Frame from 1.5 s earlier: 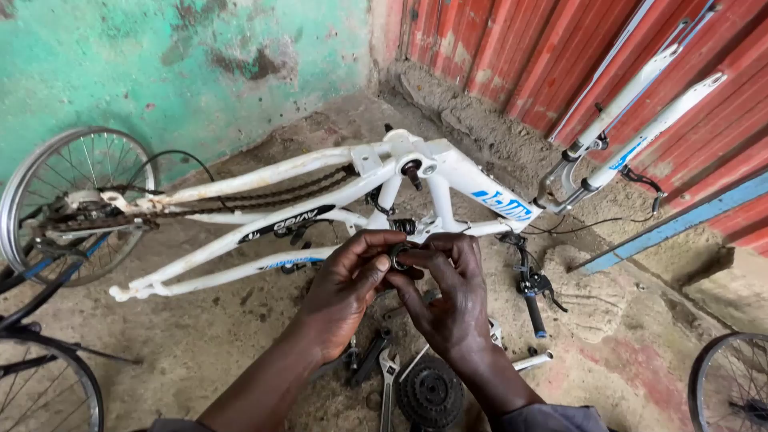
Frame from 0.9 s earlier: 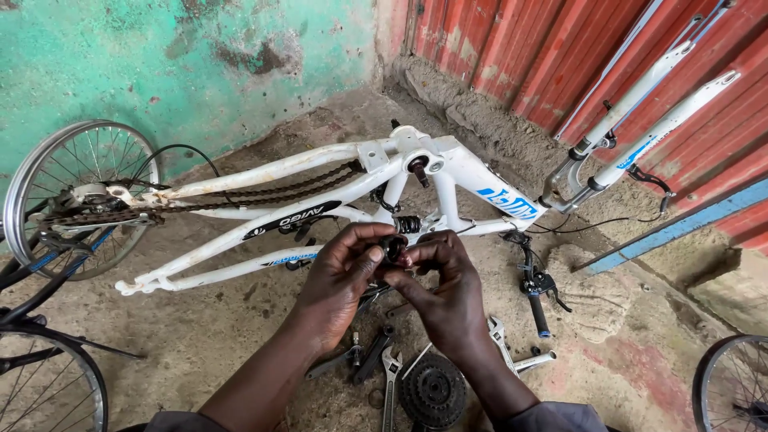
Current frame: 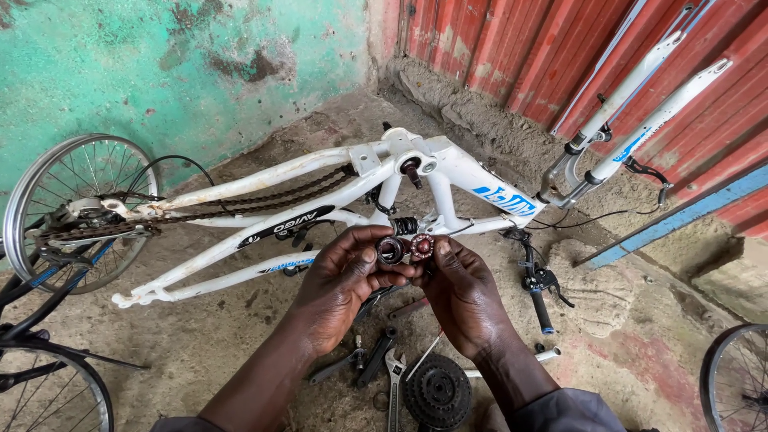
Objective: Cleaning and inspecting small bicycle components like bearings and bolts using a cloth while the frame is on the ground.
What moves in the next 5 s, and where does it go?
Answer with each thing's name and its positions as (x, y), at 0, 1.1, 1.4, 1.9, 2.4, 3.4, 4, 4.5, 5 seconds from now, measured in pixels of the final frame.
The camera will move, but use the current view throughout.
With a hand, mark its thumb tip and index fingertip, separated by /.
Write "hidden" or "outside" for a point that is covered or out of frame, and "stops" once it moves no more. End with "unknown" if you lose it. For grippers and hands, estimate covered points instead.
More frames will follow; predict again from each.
dark metal bearing cup: (390, 250) (390, 256) (391, 256) (386, 251) (307, 203) (250, 179) (334, 215) (373, 231) (391, 246)
caged ball bearing ring: (421, 247) (404, 251) (396, 255) (386, 251) (308, 203) (254, 178) (335, 211) (376, 231) (392, 246)
dark greasy cloth: hidden hidden hidden hidden hidden hidden (394, 305) (483, 344) (423, 270)
left hand: (374, 258)/(389, 235) (375, 254)/(393, 237) (378, 255)/(394, 240) (375, 258)/(383, 237) (294, 213)/(303, 182) (225, 181)/(255, 167) (316, 194)/(331, 186) (360, 217)/(383, 219) (371, 224)/(405, 234)
right hand: (441, 247)/(423, 246) (418, 252)/(406, 256) (404, 262)/(402, 257) (397, 268)/(400, 263) (387, 277)/(383, 288) (305, 302)/(307, 300) (441, 249)/(441, 251) (470, 277)/(482, 273) (427, 251)/(423, 246)

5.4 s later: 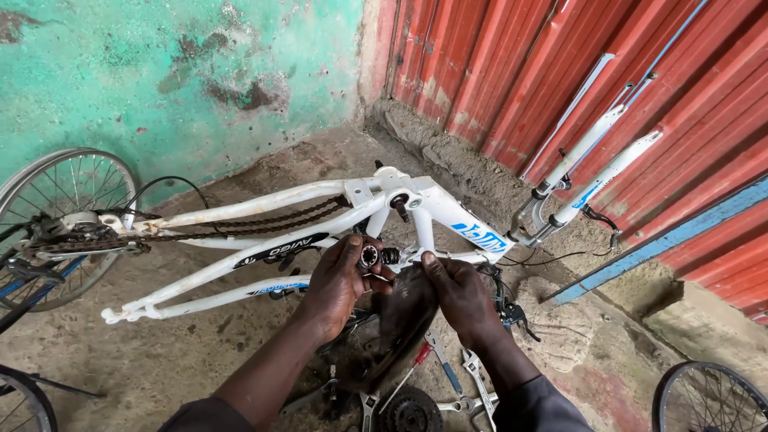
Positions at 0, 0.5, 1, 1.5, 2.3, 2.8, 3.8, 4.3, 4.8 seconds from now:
dark metal bearing cup: (368, 256) (386, 268) (371, 248) (346, 240) (314, 229) (338, 246) (342, 255) (331, 238) (375, 251)
caged ball bearing ring: (370, 256) (386, 268) (371, 248) (346, 240) (314, 229) (338, 246) (342, 255) (331, 238) (375, 251)
dark greasy cloth: (406, 314) (429, 315) (402, 323) (367, 312) (368, 330) (398, 303) (375, 331) (379, 345) (413, 319)
left hand: (353, 235)/(380, 246) (368, 244)/(398, 256) (351, 229)/(380, 238) (327, 224)/(359, 237) (296, 213)/(328, 220) (315, 225)/(354, 240) (321, 239)/(353, 249) (306, 220)/(345, 238) (352, 226)/(389, 246)
right hand: (428, 254)/(419, 291) (447, 259)/(430, 269) (420, 284)/(403, 287) (403, 296)/(401, 291) (400, 300)/(380, 294) (434, 263)/(428, 270) (390, 282)/(389, 291) (381, 359)/(357, 336) (443, 289)/(427, 271)

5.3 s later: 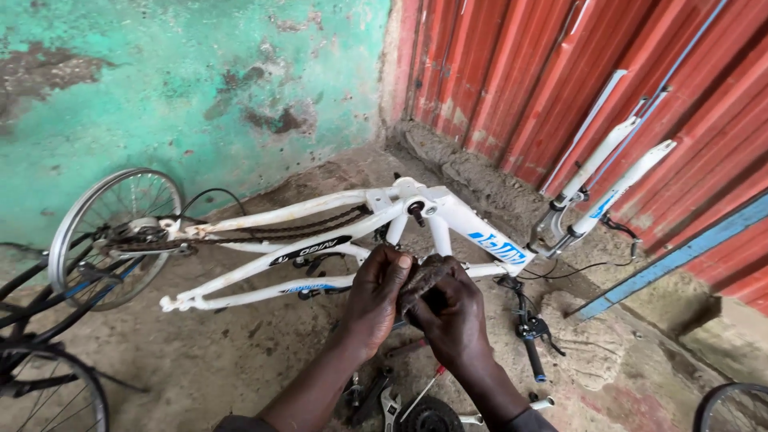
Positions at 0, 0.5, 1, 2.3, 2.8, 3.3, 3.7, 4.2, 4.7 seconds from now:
dark metal bearing cup: (383, 257) (365, 268) (370, 282) (376, 274) (388, 285) (376, 282) (372, 273) hidden hidden
caged ball bearing ring: (403, 266) (406, 285) (408, 262) (408, 263) (408, 267) (408, 270) (408, 273) (427, 270) (416, 266)
dark greasy cloth: (420, 283) (400, 321) (413, 304) (423, 303) (420, 297) (416, 309) (414, 311) (415, 314) (422, 304)
left hand: (403, 261)/(404, 273) (353, 252)/(369, 265) (368, 252)/(378, 273) (406, 274)/(399, 273) (416, 288)/(408, 288) (405, 288)/(397, 288) (401, 280)/(394, 277) (399, 269)/(408, 286) (385, 264)/(386, 266)
right hand: (400, 300)/(408, 299) (413, 289)/(406, 284) (419, 269)/(406, 264) (423, 274)/(418, 265) (425, 264)/(419, 280) (414, 282)/(411, 286) (419, 276)/(412, 272) (434, 256)/(419, 270) (427, 271)/(418, 262)

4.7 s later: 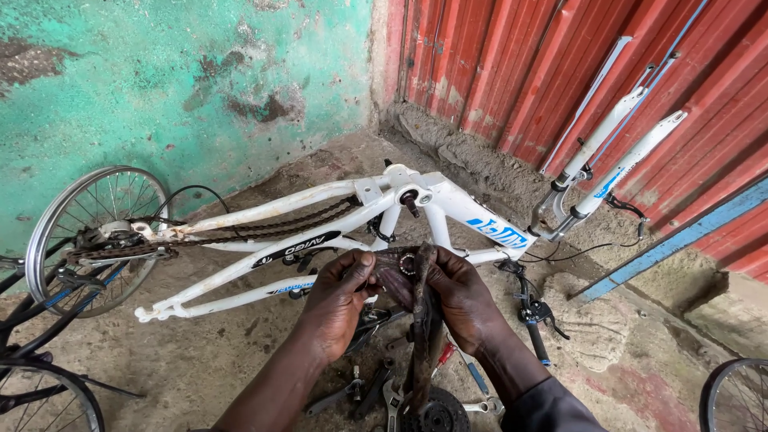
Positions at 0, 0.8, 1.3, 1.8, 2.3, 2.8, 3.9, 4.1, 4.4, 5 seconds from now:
caged ball bearing ring: (408, 264) (378, 258) (360, 254) (374, 272) (411, 284) (408, 287) (404, 286) (404, 285) (408, 282) (444, 265)
dark greasy cloth: (415, 306) (377, 303) (363, 293) (370, 336) (387, 340) (399, 337) (396, 355) (389, 367) (388, 367) (390, 345)
steel bottom bracket spindle: (410, 204) (410, 204) (407, 205) (424, 225) (421, 237) (413, 245) (388, 246) (390, 247) (389, 245) (397, 249)
left hand: (373, 265)/(375, 266) (363, 252)/(362, 249) (350, 237)/(352, 246) (371, 240)/(374, 261) (426, 257)/(431, 256) (419, 258)/(427, 245) (395, 250)/(408, 248) (398, 252)/(408, 249) (398, 250)/(409, 248) (402, 249)/(413, 255)
right hand: (419, 270)/(410, 260) (426, 226)/(411, 235) (419, 210)/(406, 221) (451, 251)/(434, 256) (456, 275)/(437, 278) (469, 267)/(441, 272) (405, 290)/(405, 296) (406, 303)/(408, 297) (416, 296)/(416, 288) (452, 270)/(450, 257)

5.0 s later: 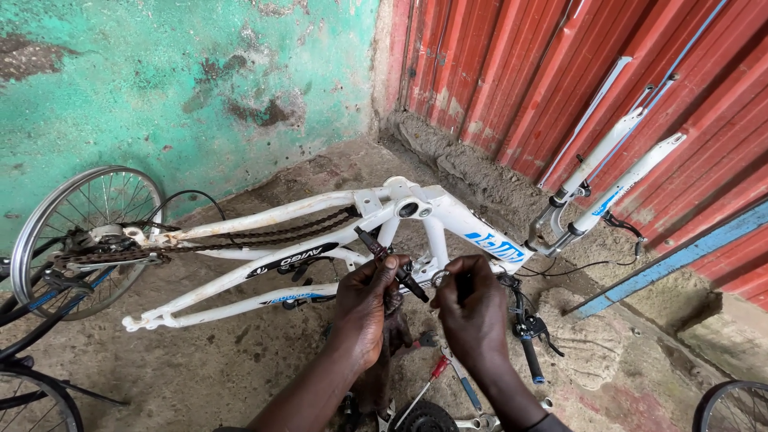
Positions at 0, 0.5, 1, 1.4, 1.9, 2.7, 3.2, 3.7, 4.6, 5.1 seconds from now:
caged ball bearing ring: (439, 280) (429, 267) (424, 271) hidden hidden hidden hidden hidden hidden hidden
dark greasy cloth: (382, 360) (381, 362) (387, 351) (373, 340) (368, 343) (389, 344) (373, 363) (426, 325) (417, 326) (431, 318)
steel bottom bracket spindle: (391, 264) (415, 277) (403, 269) (381, 252) (365, 248) (355, 241) (357, 237) (371, 253) (397, 276) (410, 287)
left hand: (397, 262)/(408, 268) (423, 280)/(431, 279) (409, 272)/(416, 271) (383, 254)/(394, 252) (370, 248)/(378, 243) (361, 241)/(367, 237) (362, 240)/(367, 230) (379, 258)/(380, 258) (392, 308)/(393, 301) (411, 316)/(402, 310)
right hand: (447, 285)/(445, 271) (434, 275)/(436, 266) (444, 269)/(433, 264) (394, 328)/(390, 319) (386, 330)/(395, 330) (416, 300)/(412, 293) (382, 367)/(360, 348) (430, 283)/(418, 260) (409, 291)/(410, 291) (422, 288)/(418, 289)

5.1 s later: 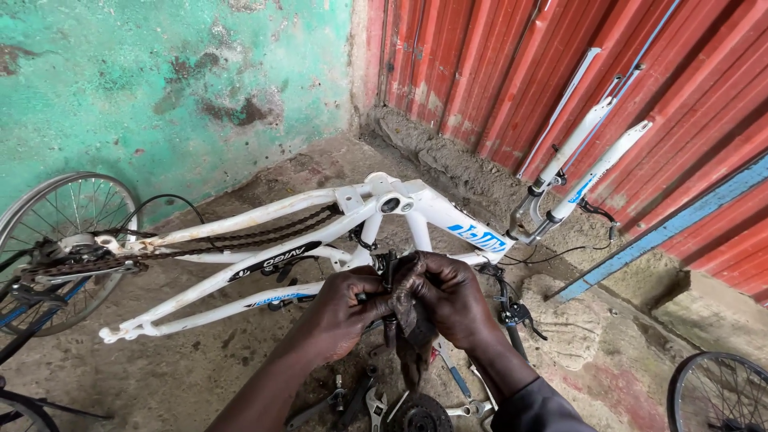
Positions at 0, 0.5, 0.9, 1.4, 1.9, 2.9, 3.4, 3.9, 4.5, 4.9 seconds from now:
dark greasy cloth: (410, 312) (425, 300) (411, 321) (402, 318) (402, 329) (424, 294) (399, 339) (407, 330) (413, 308) (417, 297)
steel bottom bracket spindle: (390, 282) (391, 294) (398, 303) (386, 298) (397, 281) (382, 290) (382, 298) (383, 312) (381, 308) (368, 287)
left hand: (392, 311)/(383, 306) (393, 300)/(405, 302) (394, 313)/(393, 326) (385, 304)/(379, 298) (390, 292)/(374, 300) (389, 294)/(382, 297) (391, 311)/(376, 310) (391, 322)/(378, 319) (385, 313)/(391, 319) (373, 289)/(381, 297)
right hand: (400, 282)/(397, 284) (431, 266)/(423, 254) (409, 289)/(390, 275) (401, 282)/(397, 281) (415, 275)/(408, 271) (446, 261)/(426, 259) (397, 285)/(400, 284) (387, 292)/(392, 305) (417, 271)/(408, 281) (437, 271)/(421, 259)

